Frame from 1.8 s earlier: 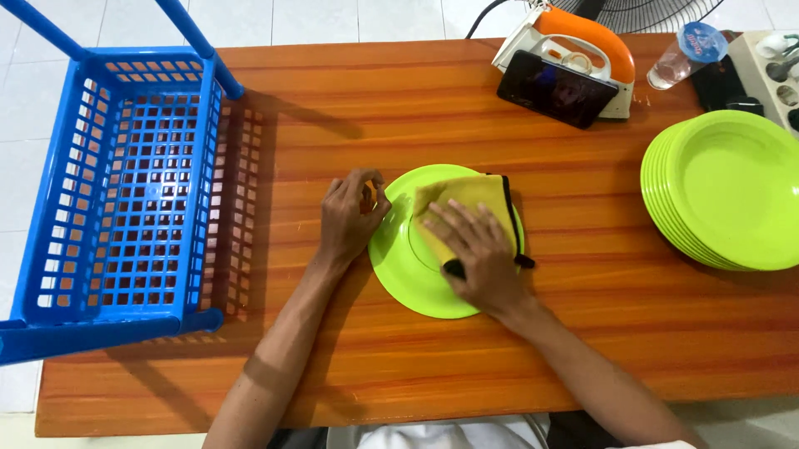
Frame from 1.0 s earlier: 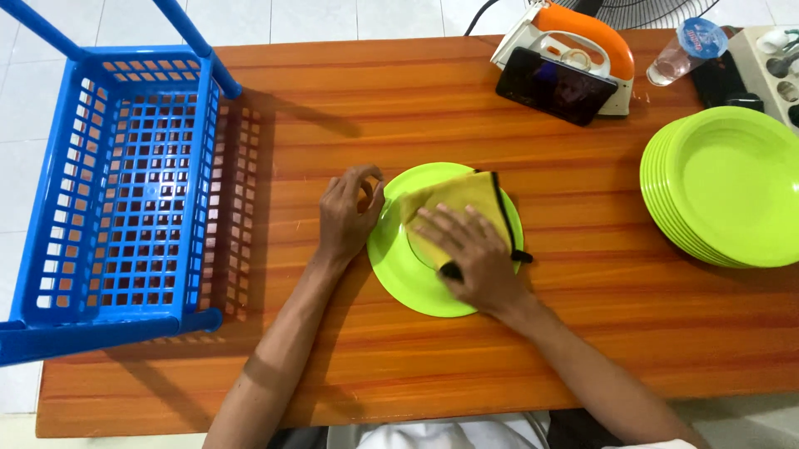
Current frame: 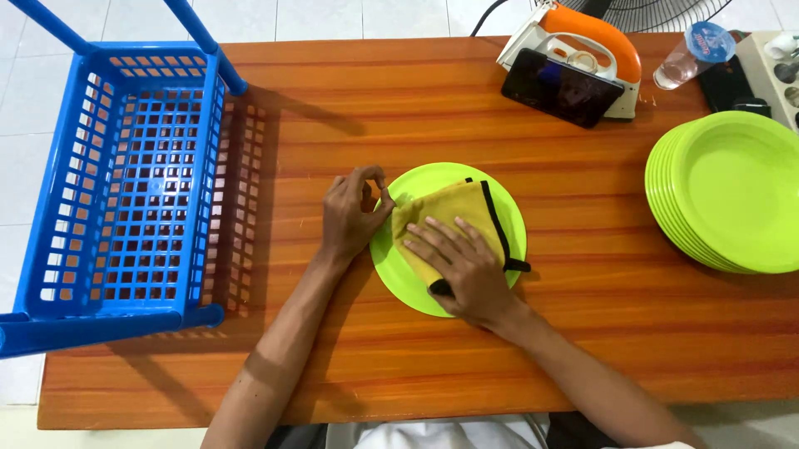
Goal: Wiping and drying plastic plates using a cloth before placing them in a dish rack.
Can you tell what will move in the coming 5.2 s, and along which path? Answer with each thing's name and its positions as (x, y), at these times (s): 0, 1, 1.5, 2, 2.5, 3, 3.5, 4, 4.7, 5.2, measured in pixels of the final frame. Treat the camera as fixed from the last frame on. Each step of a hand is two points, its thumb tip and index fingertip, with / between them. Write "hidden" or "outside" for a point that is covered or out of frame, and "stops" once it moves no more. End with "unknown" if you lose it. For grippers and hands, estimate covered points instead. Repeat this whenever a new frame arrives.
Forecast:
yellow cloth with black trim: (451, 234) (451, 233) (452, 235) (455, 230) (455, 229) (462, 225) (461, 226) (469, 221) (459, 224) (468, 221)
left hand: (386, 193)/(380, 178) (390, 187)/(388, 185) (388, 193)/(383, 189) (387, 192)/(384, 190) (388, 195)/(384, 191) (386, 192)/(383, 190) (387, 190)/(383, 188) (386, 192)/(381, 190) (387, 196)/(383, 191) (388, 195)/(387, 194)
right hand: (424, 282)/(409, 236) (425, 285)/(408, 236) (423, 286)/(409, 239) (430, 278)/(413, 231) (431, 274)/(417, 228) (433, 269)/(421, 223) (430, 273)/(420, 227) (438, 260)/(429, 217) (432, 273)/(416, 225) (439, 260)/(427, 218)

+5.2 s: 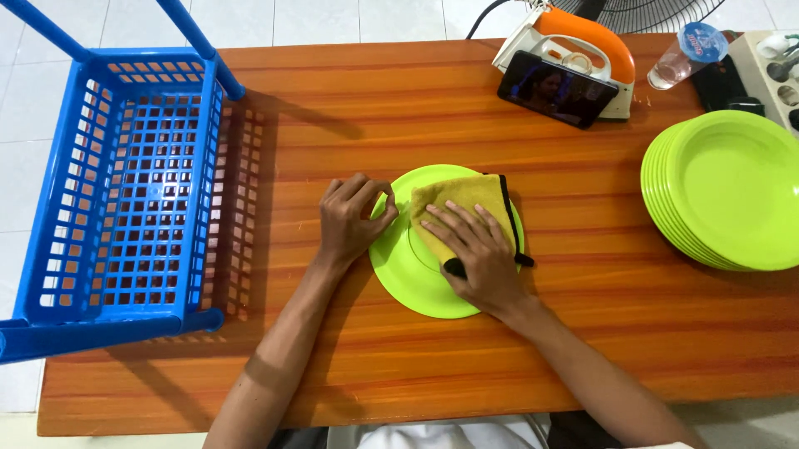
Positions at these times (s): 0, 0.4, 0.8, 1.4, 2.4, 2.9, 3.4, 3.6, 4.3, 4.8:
left hand: (387, 196)/(385, 196) (390, 197)/(387, 195) (391, 192)/(389, 188) (417, 217)/(414, 211) (419, 235)/(423, 233) stops
right hand: (437, 261)/(425, 219) (439, 264)/(426, 218) (447, 249)/(438, 210) (436, 268)/(424, 218) (441, 266)/(422, 232) (442, 265)/(423, 236) (440, 268)/(422, 239) (443, 270)/(417, 248) (441, 269)/(418, 234) (442, 268)/(420, 236)

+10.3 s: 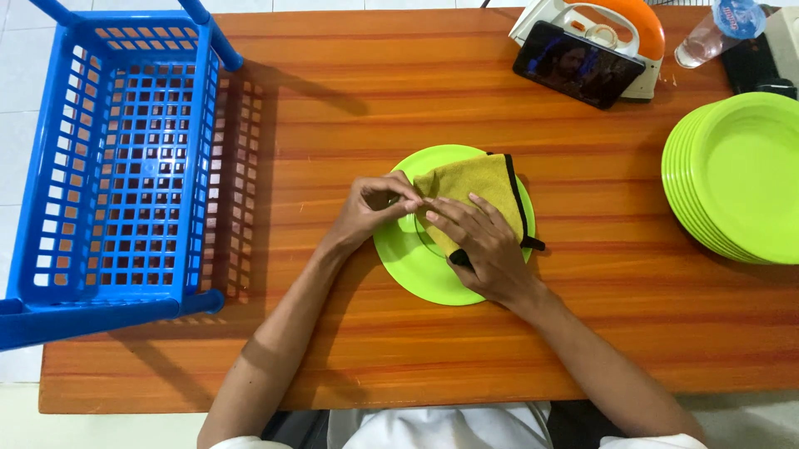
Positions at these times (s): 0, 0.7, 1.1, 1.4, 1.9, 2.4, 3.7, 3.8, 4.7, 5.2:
yellow cloth with black trim: (471, 206) (456, 217) (482, 204) (472, 203) (474, 201) (474, 202) (466, 205) (487, 192) (434, 277) (471, 164)
left hand: (416, 207)/(420, 203) (387, 172)/(379, 171) (392, 164)/(381, 155) (383, 161)/(372, 153) (381, 161)/(373, 151) (390, 165)/(390, 161) (388, 170)/(386, 170) (386, 168)/(385, 170) (381, 185)/(387, 167) (366, 210)/(376, 178)
right hand: (450, 248)/(429, 211) (431, 271)/(409, 222) (446, 242)/(440, 190) (442, 253)/(428, 204) (443, 247)/(430, 202) (443, 250)/(430, 203) (441, 256)/(419, 207) (458, 232)/(448, 182) (432, 338)/(389, 294) (447, 190)/(437, 152)

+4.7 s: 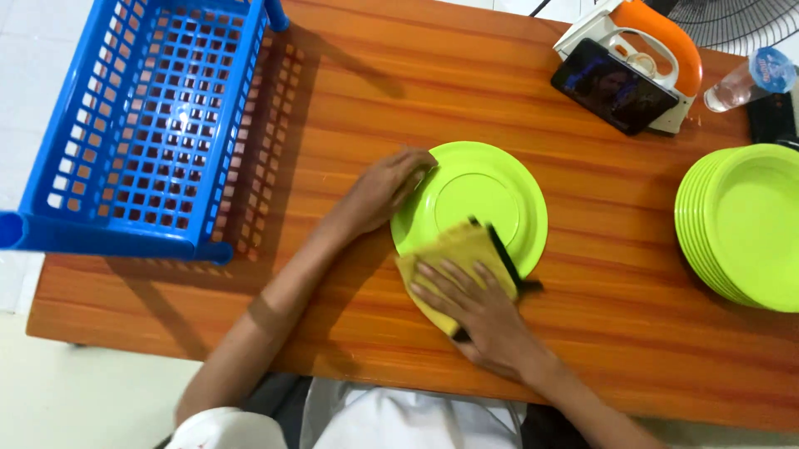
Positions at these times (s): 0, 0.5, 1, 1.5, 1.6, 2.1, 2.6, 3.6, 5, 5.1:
yellow cloth with black trim: (458, 274) (517, 169) (547, 266) (439, 208) (444, 213) (443, 192) (436, 239) (495, 187) (484, 209) (485, 208)
left hand: (423, 174)/(431, 157) (400, 196)/(416, 166) (392, 191)/(412, 165) (381, 160)/(390, 127) (377, 160)/(387, 128) (377, 158)/(389, 133) (377, 159)/(390, 135) (443, 231)/(462, 222) (466, 277)/(488, 262) (466, 277)/(488, 263)
right hand: (445, 333)/(413, 284) (487, 191)/(483, 151) (515, 305)/(520, 262) (422, 257)/(400, 210) (434, 274)/(399, 218) (419, 247)/(400, 207) (434, 299)/(395, 260) (553, 190)/(519, 165) (535, 216)/(511, 198) (537, 215)/(511, 197)

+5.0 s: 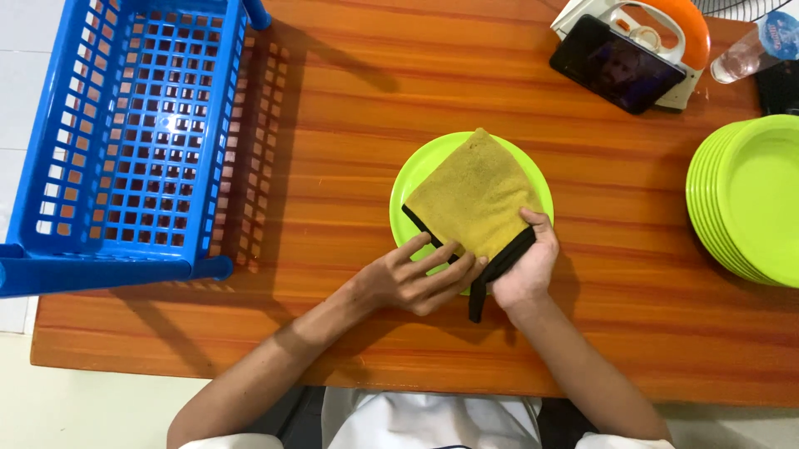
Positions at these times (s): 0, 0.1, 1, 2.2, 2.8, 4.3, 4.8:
yellow cloth with black trim: (474, 205) (476, 203) (617, 198) (458, 233) (467, 248) (522, 185) (480, 265)
left hand: (460, 278)/(481, 262) (460, 278)/(482, 263) (410, 200)/(416, 149) (397, 197)/(415, 164) stops
right hand: (528, 209)/(502, 192) (530, 208)/(502, 190) (641, 224)/(631, 182) (427, 277)/(415, 221) (451, 305)/(423, 256) (485, 218)/(495, 161) (471, 315)/(441, 278)

